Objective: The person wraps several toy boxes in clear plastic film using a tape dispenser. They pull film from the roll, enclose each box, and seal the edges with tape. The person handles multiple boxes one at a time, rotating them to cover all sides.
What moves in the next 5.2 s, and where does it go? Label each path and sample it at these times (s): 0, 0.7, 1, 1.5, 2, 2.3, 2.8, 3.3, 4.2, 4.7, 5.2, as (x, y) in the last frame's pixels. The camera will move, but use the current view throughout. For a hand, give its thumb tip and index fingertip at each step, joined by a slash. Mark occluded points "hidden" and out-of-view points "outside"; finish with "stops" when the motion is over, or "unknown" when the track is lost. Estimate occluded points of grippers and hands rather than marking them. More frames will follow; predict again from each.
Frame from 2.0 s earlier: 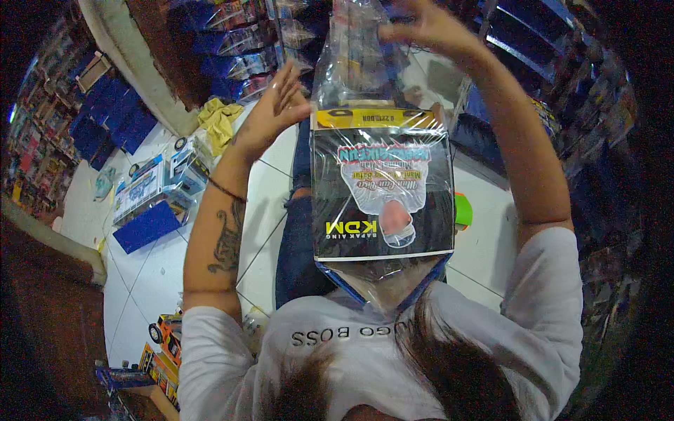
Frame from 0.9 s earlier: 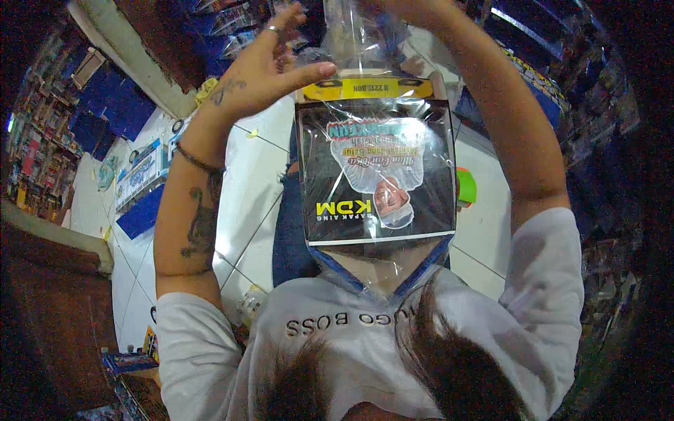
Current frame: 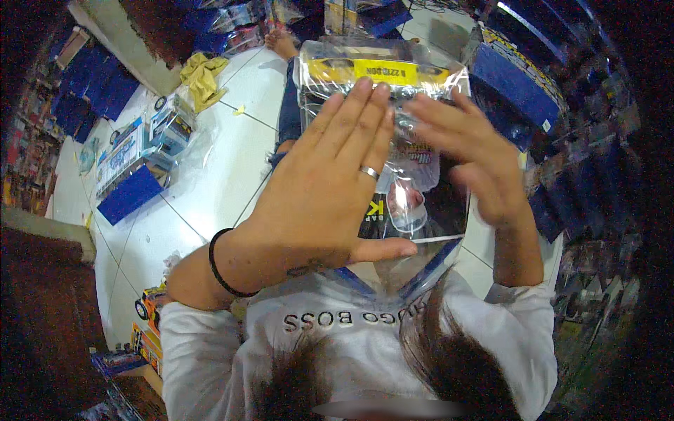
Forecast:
toy truck box in clear plastic wrap: (383, 163) (387, 157) (392, 168) (397, 173) (389, 165) (385, 162) (388, 152) (362, 175) (435, 104) (430, 160) (419, 176)
green and orange tape dispenser: hidden (514, 120) (281, 111) (373, 83) (534, 154) (517, 148) (498, 166) (477, 186) hidden hidden hidden
left hand: (398, 238)/(392, 112) (404, 232)/(391, 119) (399, 242)/(390, 130) (407, 241)/(411, 138) (399, 237)/(399, 137) (391, 234)/(396, 136) (323, 170)/(302, 91) (446, 151)/(469, 110) (382, 87)/(358, 21) (370, 193)/(307, 62) (373, 198)/(350, 45)
right hand: (451, 167)/(433, 119) (525, 124)/(518, 117) (347, 155)/(271, 92) (439, 133)/(365, 86) (552, 187)/(545, 156) (532, 183)/(524, 143) (456, 183)/(458, 168) (420, 121)/(389, 102) (535, 102)/(493, 59) (497, 52)/outside (452, 123)/(482, 40)

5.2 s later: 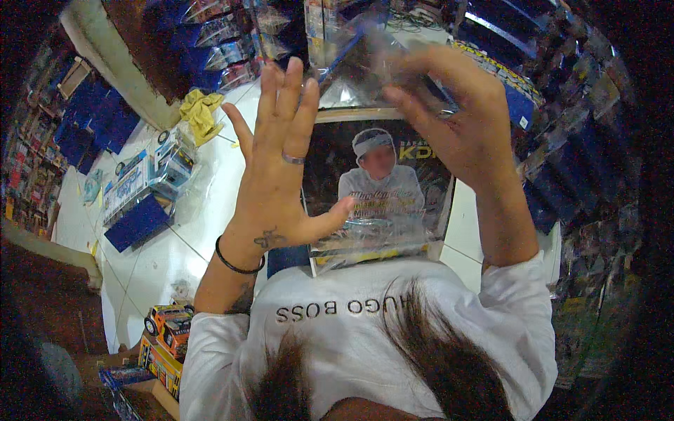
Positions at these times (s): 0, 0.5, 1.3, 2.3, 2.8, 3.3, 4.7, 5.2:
toy truck box in clear plastic wrap: (379, 168) (374, 168) (383, 172) (368, 167) (374, 172) (371, 155) (363, 111) (357, 114)
green and orange tape dispenser: hidden hidden hidden hidden hidden hidden (256, 64) (400, 36)
left hand: (350, 195)/(315, 79) (378, 257)/(372, 157) (381, 162)/(348, 77) (380, 257)/(378, 155) (398, 247)/(393, 129) (385, 247)/(407, 152) (395, 166)/(392, 74) (387, 176)/(393, 84)
right hand: (403, 126)/(409, 56) (387, 268)/(378, 196) (440, 154)/(465, 126) (378, 271)/(367, 204) (365, 280)/(360, 212) (420, 202)/(436, 184) (295, 69)/(224, 50) (471, 55)/(426, 20)

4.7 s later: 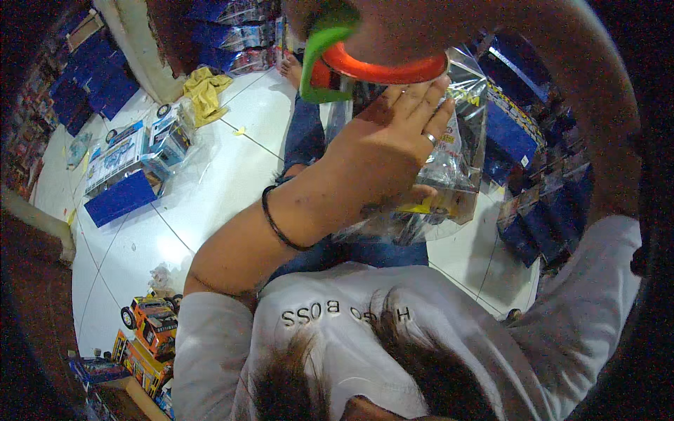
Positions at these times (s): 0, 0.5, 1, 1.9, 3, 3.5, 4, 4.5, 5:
toy truck box in clear plastic wrap: (413, 132) (409, 133) (409, 140) (455, 171) (301, 146) (309, 146) (298, 173) (271, 166) (265, 169)
green and orange tape dispenser: (363, 58) (489, 79) (504, 148) hidden (436, 210) stops
left hand: (430, 190)/(451, 103) (423, 199)/(453, 114) (402, 202)/(446, 120) (515, 139)/(495, 100) (381, 180)/(393, 147) (257, 177)/(194, 135) (203, 167)/(202, 168) (219, 171)/(213, 170) (211, 117)/(210, 118)
right hand: (395, 77)/(322, 26) (527, 109)/(504, 69) (510, 183)/(502, 162) (512, 197)/(502, 122) (310, 63)/(305, 71) (295, 119)/(260, 84) (257, 138)/(243, 108) (251, 111)/(258, 100) (231, 104)/(244, 98)

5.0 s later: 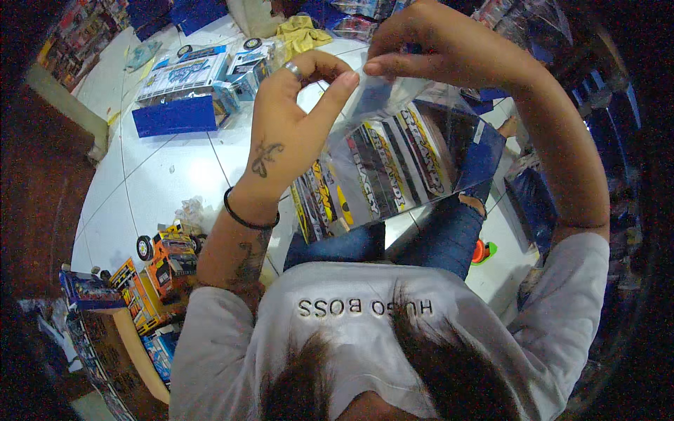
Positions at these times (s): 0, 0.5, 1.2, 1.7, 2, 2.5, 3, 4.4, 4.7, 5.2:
toy truck box in clear plastic wrap: (388, 166) (386, 173) (363, 176) (371, 177) (397, 171) (398, 175) (397, 175) (396, 181) (410, 172) (398, 180)
left hand: (350, 81)/(343, 80) (355, 76)/(368, 82) (381, 93)/(363, 73) (380, 103)/(385, 104) (378, 126)/(364, 111) (336, 134)/(320, 123) (376, 104)/(386, 115) (373, 117)/(371, 134) (374, 138)/(368, 132) (309, 178)/(302, 155)
right hand: (381, 79)/(390, 77) (384, 89)/(376, 68) (406, 84)/(391, 74) (409, 111)/(390, 87) (416, 103)/(416, 91) (393, 116)/(396, 108) (396, 117)/(393, 99) (394, 124)/(387, 112) (424, 124)/(417, 112) (395, 135)/(396, 128)

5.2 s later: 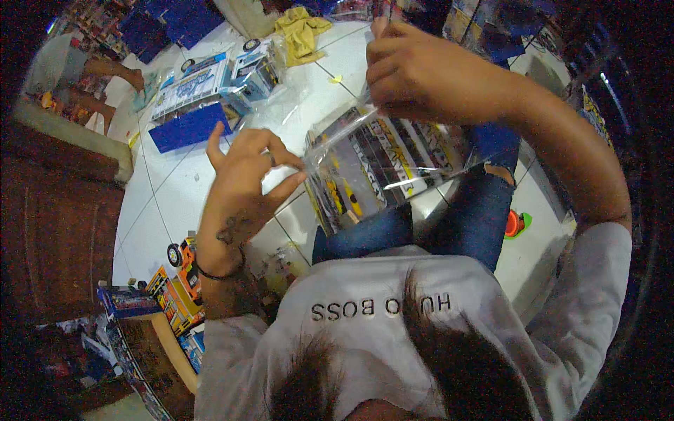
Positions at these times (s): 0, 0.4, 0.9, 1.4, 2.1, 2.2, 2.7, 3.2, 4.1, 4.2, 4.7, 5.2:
left hand: (311, 169)/(301, 147) (363, 105)/(361, 99) (370, 125)/(360, 118) (319, 157)/(308, 153) (370, 115)/(371, 108) (370, 112)/(374, 109) (375, 128)/(369, 121) (324, 164)/(317, 152) (382, 132)/(377, 119) (384, 140)/(378, 128) (368, 151)/(362, 144) (346, 168)/(341, 164)
right hand: (392, 111)/(392, 102) (393, 100)/(385, 89) (409, 101)/(406, 88) (407, 114)/(406, 103) (403, 110)/(398, 104) (400, 109)/(392, 102) (426, 92)/(427, 85) (406, 114)/(405, 109) (404, 122)/(396, 113) (407, 117)/(400, 108) (431, 105)/(427, 91) (451, 121)/(438, 102)

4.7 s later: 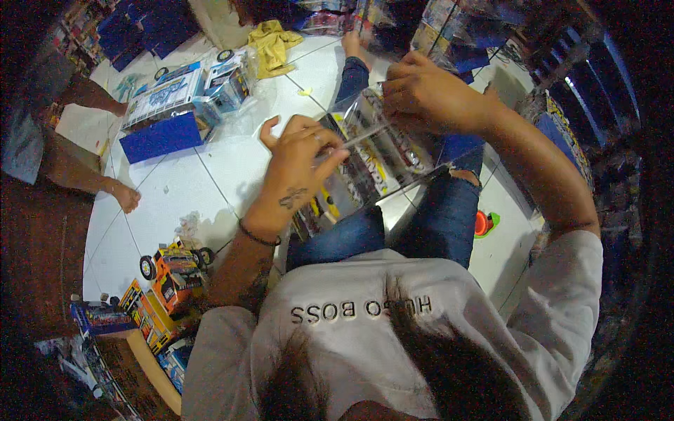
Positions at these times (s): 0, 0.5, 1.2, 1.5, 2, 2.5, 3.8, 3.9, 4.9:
toy truck box in clear plastic wrap: (379, 158) (368, 158) (371, 155) (370, 153) (386, 150) (393, 161) (384, 173) (383, 169) (392, 153)
green and orange tape dispenser: (485, 222) (485, 222) (485, 222) (485, 222) (485, 222) (484, 221) (339, 149) (369, 175) (484, 205)
left hand: (343, 155)/(336, 149) (321, 173)/(316, 169) (314, 176)/(315, 169) (308, 180)/(306, 173) (339, 205)/(331, 160) (382, 223)/(375, 167) (392, 227)/(390, 178) (388, 227)/(384, 178) (383, 220)/(406, 196)
right hand: (403, 111)/(399, 98) (421, 125)/(409, 108) (349, 192)/(333, 173) (354, 197)/(349, 183) (347, 199)/(340, 176) (477, 226)/(474, 233) (330, 132)/(334, 107) (396, 178)/(384, 140) (479, 228)/(492, 206)

